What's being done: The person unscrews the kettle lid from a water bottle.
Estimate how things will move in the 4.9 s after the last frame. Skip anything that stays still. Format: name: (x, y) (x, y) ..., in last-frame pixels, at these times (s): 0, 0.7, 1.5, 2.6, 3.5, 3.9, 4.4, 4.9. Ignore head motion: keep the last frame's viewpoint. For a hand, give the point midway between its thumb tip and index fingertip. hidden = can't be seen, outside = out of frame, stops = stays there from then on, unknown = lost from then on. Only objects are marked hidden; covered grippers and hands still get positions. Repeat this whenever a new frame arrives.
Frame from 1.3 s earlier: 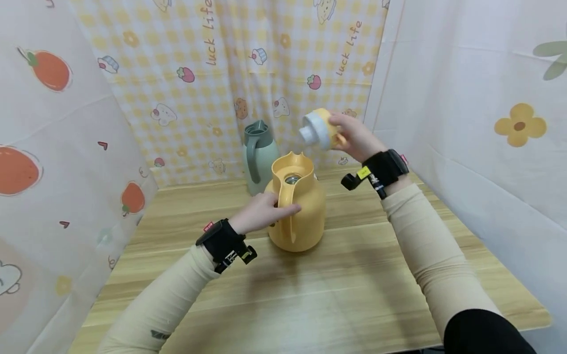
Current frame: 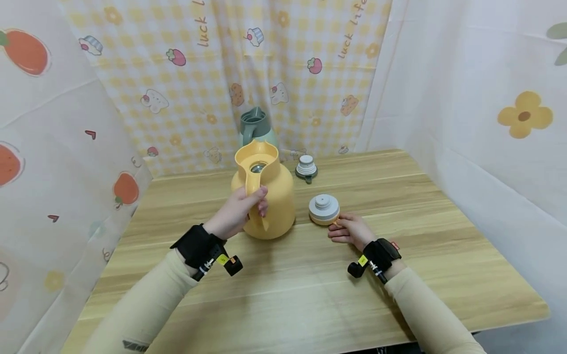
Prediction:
left hand: (261, 194) (254, 201) (214, 190) (218, 208) (224, 216) (223, 217) (223, 218) (212, 212)
right hand: (333, 220) (329, 228) (341, 217) (346, 209) (340, 211) stops

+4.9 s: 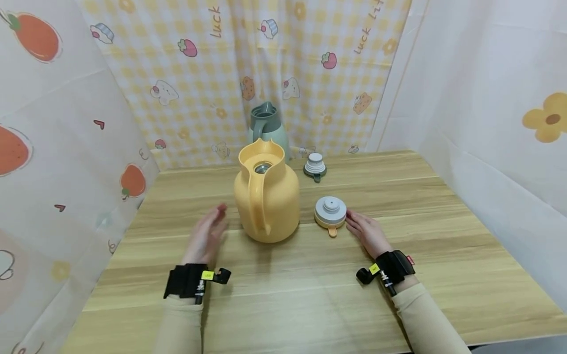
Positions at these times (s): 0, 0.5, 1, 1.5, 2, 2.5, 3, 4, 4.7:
yellow thermos kettle: (267, 196) (267, 196) (267, 197) (262, 197) (236, 199) (210, 197) (191, 192) (178, 173) (178, 161)
left hand: (220, 209) (251, 199) (264, 203) (248, 208) (218, 209) (189, 207) (166, 199) (153, 171) (152, 157)

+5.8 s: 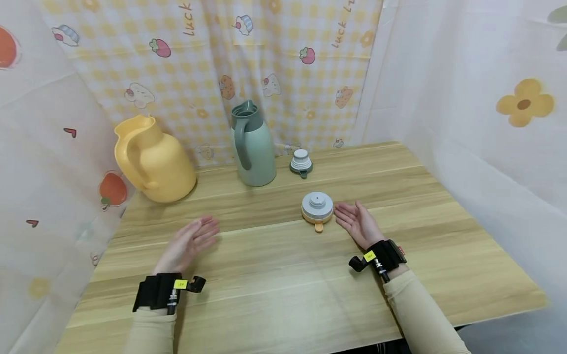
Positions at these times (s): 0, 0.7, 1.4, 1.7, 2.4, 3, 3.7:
yellow and white kettle lid: (317, 207) (317, 207) (310, 209) (309, 209) (292, 210) (259, 213) (258, 214)
left hand: (200, 222) (208, 232) (207, 233) (207, 232) (206, 234) (207, 234) (211, 233)
right hand: (347, 203) (345, 200) (315, 206) (311, 206) (292, 208) (260, 211) (291, 209)

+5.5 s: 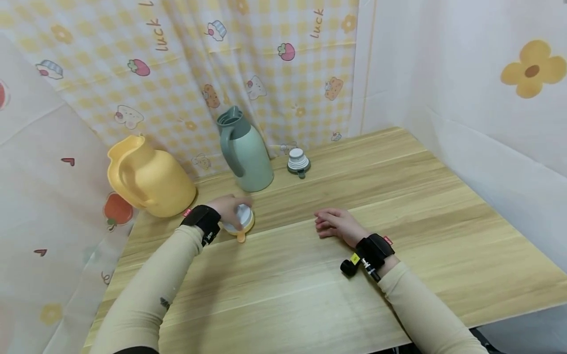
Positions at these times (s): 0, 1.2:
yellow and white kettle lid: (239, 219) (215, 205)
left hand: (242, 217) (216, 204)

